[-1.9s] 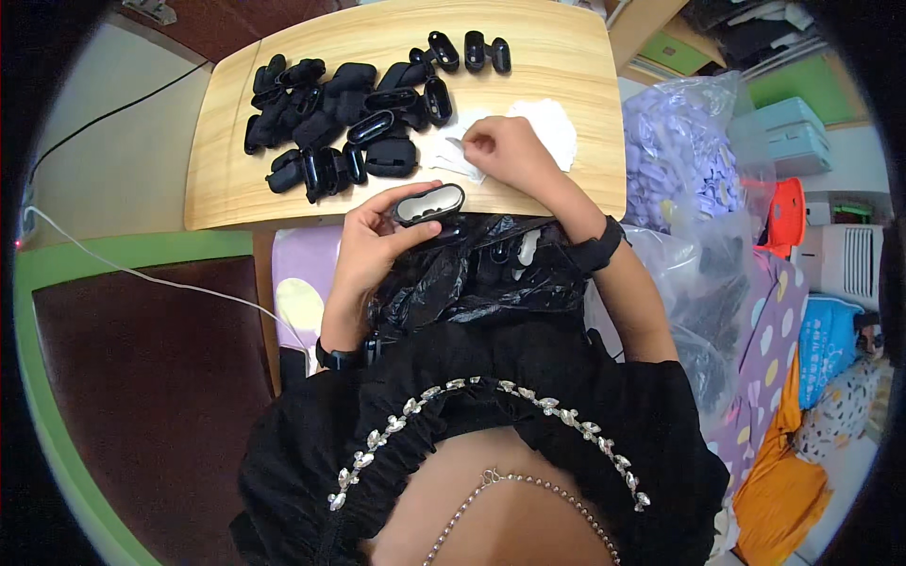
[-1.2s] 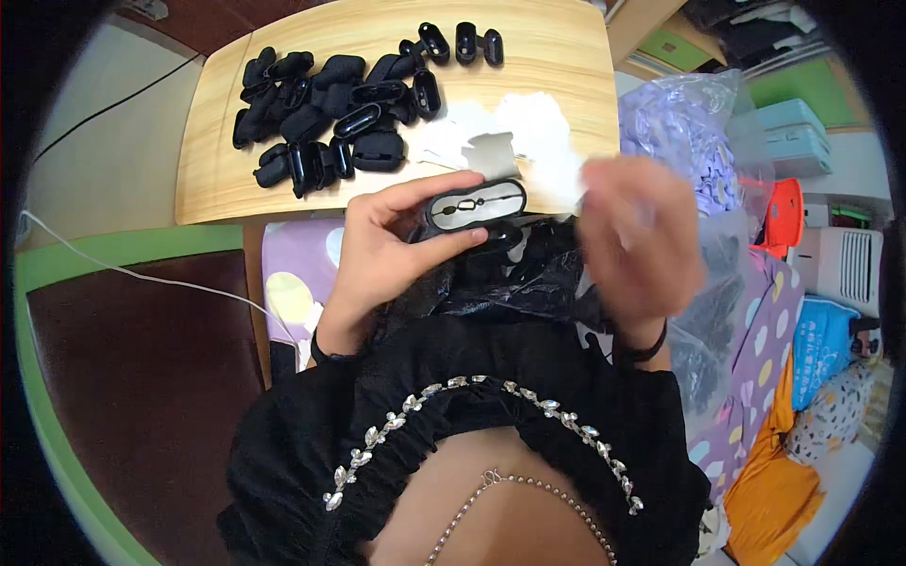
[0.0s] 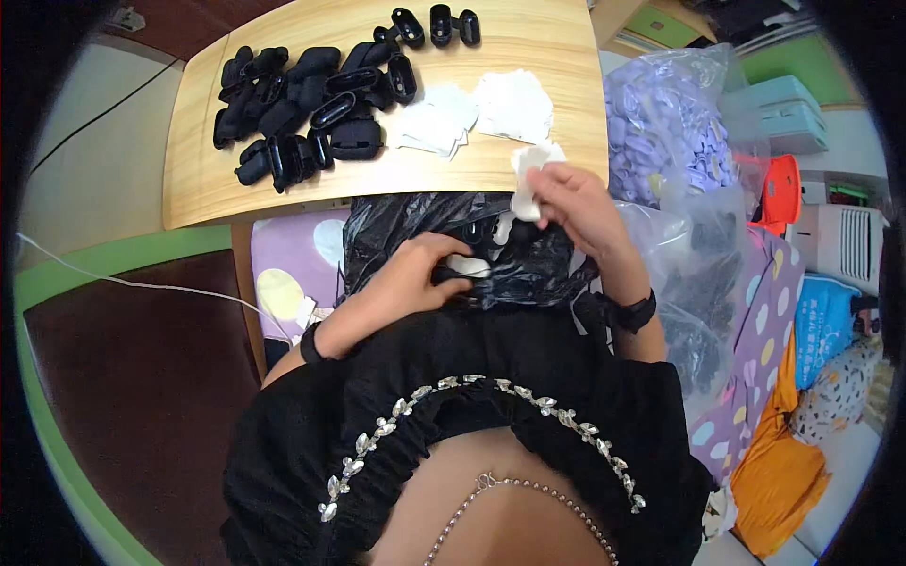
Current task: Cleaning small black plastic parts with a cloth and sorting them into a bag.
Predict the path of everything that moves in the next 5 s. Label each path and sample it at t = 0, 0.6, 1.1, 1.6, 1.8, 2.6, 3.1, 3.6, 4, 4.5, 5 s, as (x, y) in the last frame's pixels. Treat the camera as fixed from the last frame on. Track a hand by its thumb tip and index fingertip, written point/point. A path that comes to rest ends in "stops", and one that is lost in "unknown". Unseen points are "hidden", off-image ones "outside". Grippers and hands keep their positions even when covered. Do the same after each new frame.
black earbud case: (464, 266) hidden hidden hidden hidden (419, 240) stops
black earbud case: (354, 81) (354, 81) (354, 81) (354, 81) (354, 81) (361, 42) (474, 146) (464, 166) (457, 164) (447, 156) (421, 177)
white cloth piece: (528, 184) (483, 215) (495, 177) (555, 163) (551, 146) (548, 120) (459, 176) (441, 193) (467, 176) (451, 166) (423, 179)
white cloth piece: hidden (462, 212) (477, 175) (481, 173) (473, 170) stops
left hand: (461, 277)/(466, 241) (472, 231)/(466, 204) (483, 183)/(482, 177) (480, 199)/(470, 158) (463, 186)/(453, 143) (374, 65)/(350, 32) (461, 187)/(461, 112) (448, 199)/(450, 140) (440, 197)/(440, 139) (429, 189)/(426, 135) (417, 194)/(405, 156)
right hand: (525, 182)/(521, 190) (488, 205)/(487, 195) (511, 177)/(501, 165) (560, 153)/(554, 143) (556, 152)/(550, 141) (562, 125)/(565, 110) (503, 199)/(479, 167) (468, 226)/(454, 190) (471, 228)/(457, 185) (448, 231)/(435, 182) (522, 139)/(526, 122)

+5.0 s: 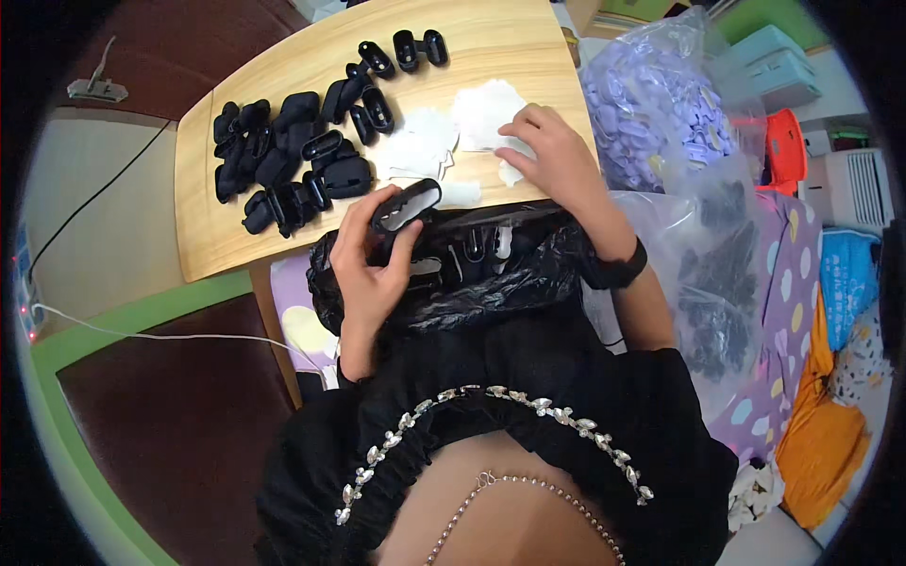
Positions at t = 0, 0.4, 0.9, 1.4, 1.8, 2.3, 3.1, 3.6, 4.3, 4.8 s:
black earbud case: (408, 208) (421, 217) (409, 224) (424, 239) (424, 243) hidden hidden hidden hidden hidden
black earbud case: (347, 178) (347, 178) (347, 178) (347, 178) (347, 178) (347, 178) (353, 192) (414, 208) (439, 216) (406, 227)
white cloth piece: (511, 173) (511, 173) (511, 173) (511, 173) (511, 173) (521, 168) (542, 185) (448, 216) (428, 215) (419, 214)
white cloth piece: hidden (493, 116) (442, 222) (433, 270) (434, 265) hidden hidden hidden hidden hidden
left hand: (409, 223)/(390, 190) (419, 222)/(393, 177) (390, 209)/(445, 181) (413, 218)/(457, 206) (425, 225)/(460, 212) (392, 236)/(373, 207) (353, 202)/(343, 171) (419, 243)/(399, 171) (452, 247)/(431, 194) (413, 237)/(397, 190)
right hand: (505, 150)/(506, 132) (507, 136)/(505, 126) (495, 226)/(467, 219) (487, 282)/(450, 267) (481, 286)/(451, 271) (538, 194)/(533, 171) (560, 187)/(558, 182) (504, 236)/(492, 220) (473, 268)/(446, 237) (500, 155)/(500, 140)

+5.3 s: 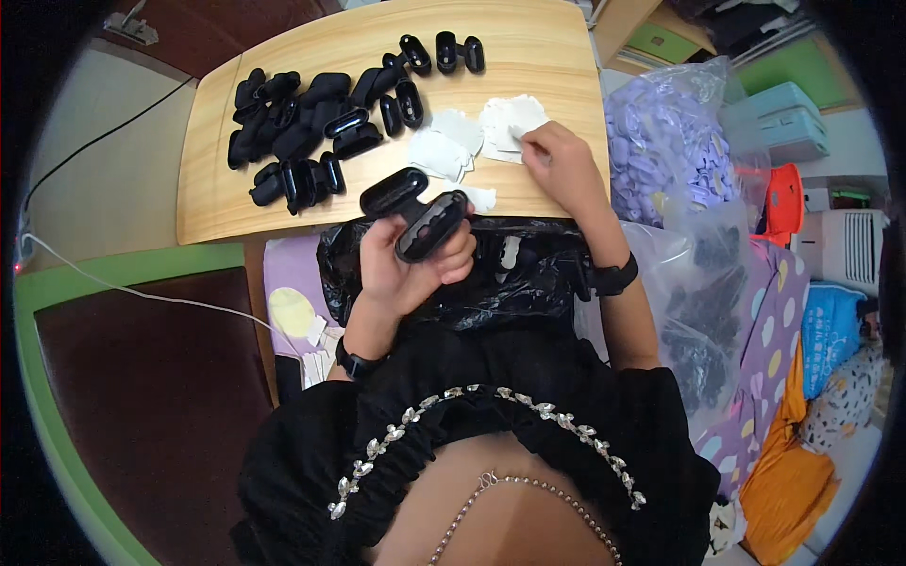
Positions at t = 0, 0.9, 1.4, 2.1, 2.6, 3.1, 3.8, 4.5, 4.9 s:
black earbud case: (416, 214) (413, 184) (419, 186) (456, 214) (448, 215) (438, 214) (428, 265) hidden hidden
white cloth piece: (436, 226) (433, 191) (439, 195) hidden hidden hidden hidden hidden hidden
white cloth piece: (512, 130) (461, 263) (472, 285) (465, 261) (454, 257) (462, 234) hidden hidden hidden
white cloth piece: hidden (450, 266) (448, 272) (458, 301) (453, 295) (451, 294) (427, 287) (398, 277) (441, 252)
black plastic bag: (474, 279) (474, 279) (474, 279) (474, 279) (474, 279) (474, 279) (464, 283) (442, 291) (442, 291)
left hand: (398, 210)/(466, 205) (406, 178)/(476, 165) (408, 178)/(474, 171) (413, 190)/(498, 206) (419, 184)/(497, 206) (412, 200)/(471, 207) (382, 228)/(382, 225) (353, 196)/(383, 219) (359, 187)/(395, 210)
right hand: (525, 147)/(529, 140) (477, 285)/(471, 266) (504, 289)/(488, 273) (507, 271)/(483, 252) (494, 279)/(465, 250) (482, 271)/(459, 242) (448, 317)/(425, 296) (410, 298)/(404, 274) (445, 244)/(447, 238)

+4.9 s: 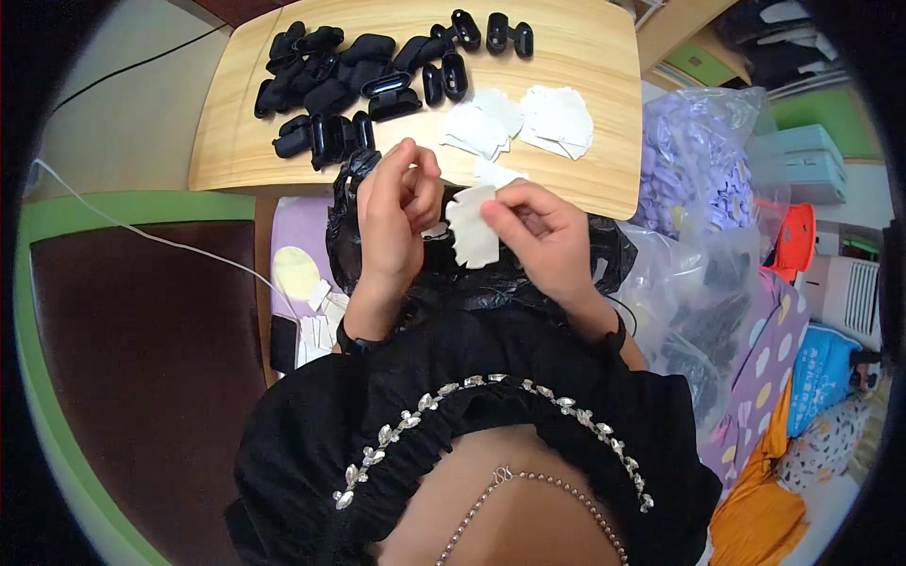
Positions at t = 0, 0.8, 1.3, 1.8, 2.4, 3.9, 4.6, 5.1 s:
black earbud case: (391, 95) (391, 95) (402, 93) (453, 158) (475, 176) (445, 210) (485, 202) (495, 188)
white cloth piece: (498, 173) (498, 173) (498, 173) hidden hidden (560, 194) (542, 175) (500, 204)
white cloth piece: (474, 225) (514, 198) (546, 183) (493, 199) (466, 216) (455, 217) hidden hidden
left hand: (400, 146)/(434, 175) (478, 172)/(470, 172) (398, 97)/(395, 75) (469, 134)/(511, 165) (465, 133)/(508, 154) (409, 166)/(485, 187) (501, 217)/(466, 135) (494, 220)/(481, 159)
right hand: (479, 217)/(482, 212) (533, 194)/(527, 183) (570, 180)/(559, 170) (534, 233)/(524, 218) (498, 249)/(485, 218) (577, 215)/(569, 193) (569, 206)/(577, 180) (518, 245)/(510, 207)

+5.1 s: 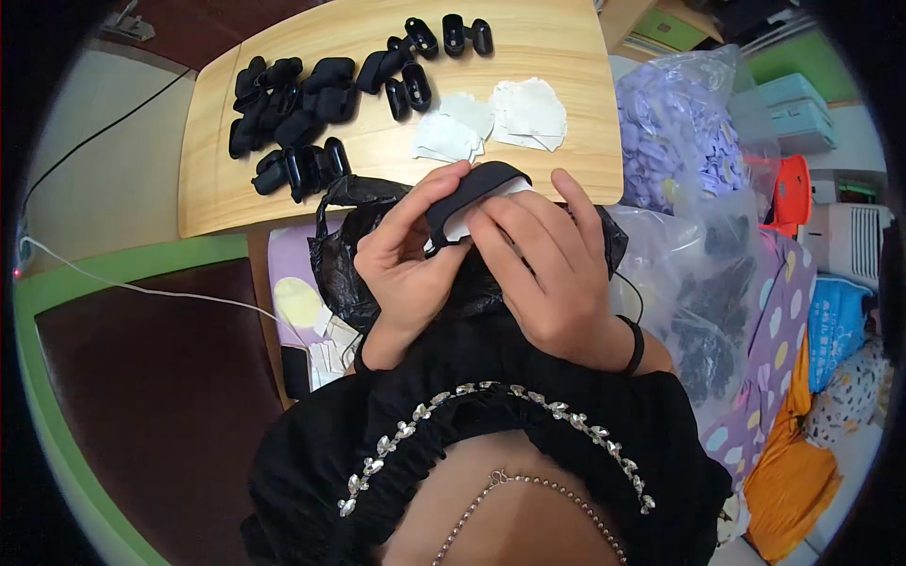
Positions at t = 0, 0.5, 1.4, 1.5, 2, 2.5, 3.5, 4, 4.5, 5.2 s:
black earbud case: (471, 195) (459, 209) (453, 257) stops
black earbud case: (408, 92) (408, 92) (408, 92) (408, 92) (416, 94) (483, 149) (474, 177) (612, 172) (583, 108) (569, 77)
black earbud case: (330, 160) (330, 160) (330, 160) (330, 160) (330, 160) (330, 160) (330, 160) (330, 160) (337, 163) (414, 179)
white cloth piece: hidden hidden hidden hidden (520, 109) (511, 192) (462, 223) hidden hidden hidden
left hand: (474, 230)/(449, 172) (466, 240)/(447, 190) (422, 149)/(371, 148) (441, 102)/(383, 108) (422, 118)/(393, 97) (485, 221)/(460, 163) (472, 239)/(445, 179) (353, 176)/(324, 169) (336, 185)/(315, 172) (403, 198)/(373, 158)
right hand: (500, 253)/(484, 218) (487, 243)/(472, 214) (490, 261)/(481, 240) (502, 215)/(497, 197) (537, 134)/(537, 122) (528, 228)/(522, 204) (509, 242)/(481, 215) (624, 166)/(620, 151) (583, 123)/(576, 108) (554, 103)/(543, 91)

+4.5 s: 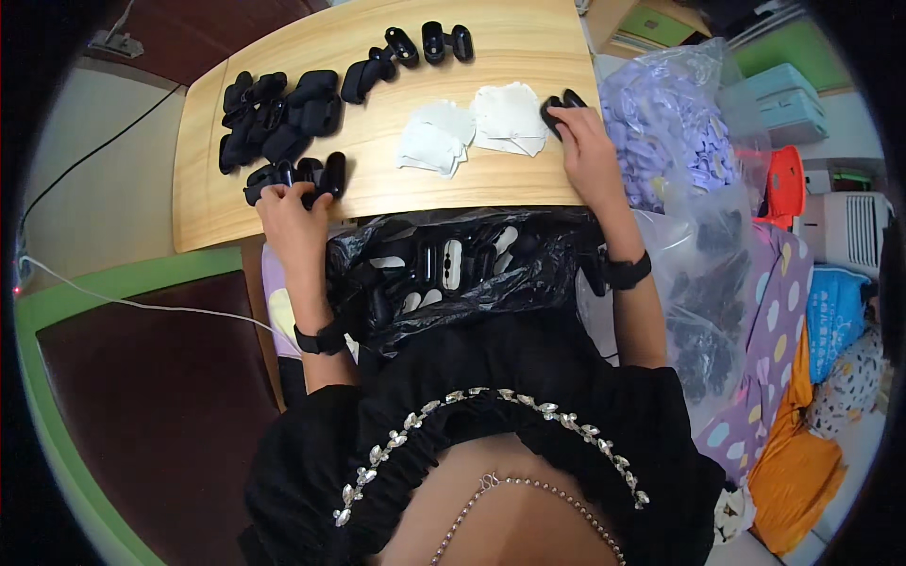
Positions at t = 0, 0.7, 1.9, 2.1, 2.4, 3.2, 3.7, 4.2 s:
black earbud case: (562, 112) (545, 82) stops
black earbud case: (324, 175) (393, 191) (420, 251) (430, 252) (437, 250) (447, 246) (565, 139) (553, 155)
black earbud case: (285, 175) (285, 175) (285, 175) (285, 175) (285, 175) (285, 175) (304, 182) (343, 186)
white cloth piece: hidden (506, 110) (466, 245) (464, 254) (463, 259) (483, 225) hidden hidden
left hand: (324, 197)/(303, 185) (386, 210)/(354, 172) (413, 213)/(463, 197) (423, 218)/(465, 211) (433, 216)/(470, 214) (435, 210)/(469, 215) (308, 185)/(286, 204) (336, 192)/(311, 160)
right hand: (566, 126)/(558, 111) (536, 107)/(525, 96) (500, 280)/(475, 260) (496, 288)/(471, 272) (496, 283)/(468, 272) (506, 274)/(471, 266) (568, 159)/(561, 142) (526, 118)/(520, 100)

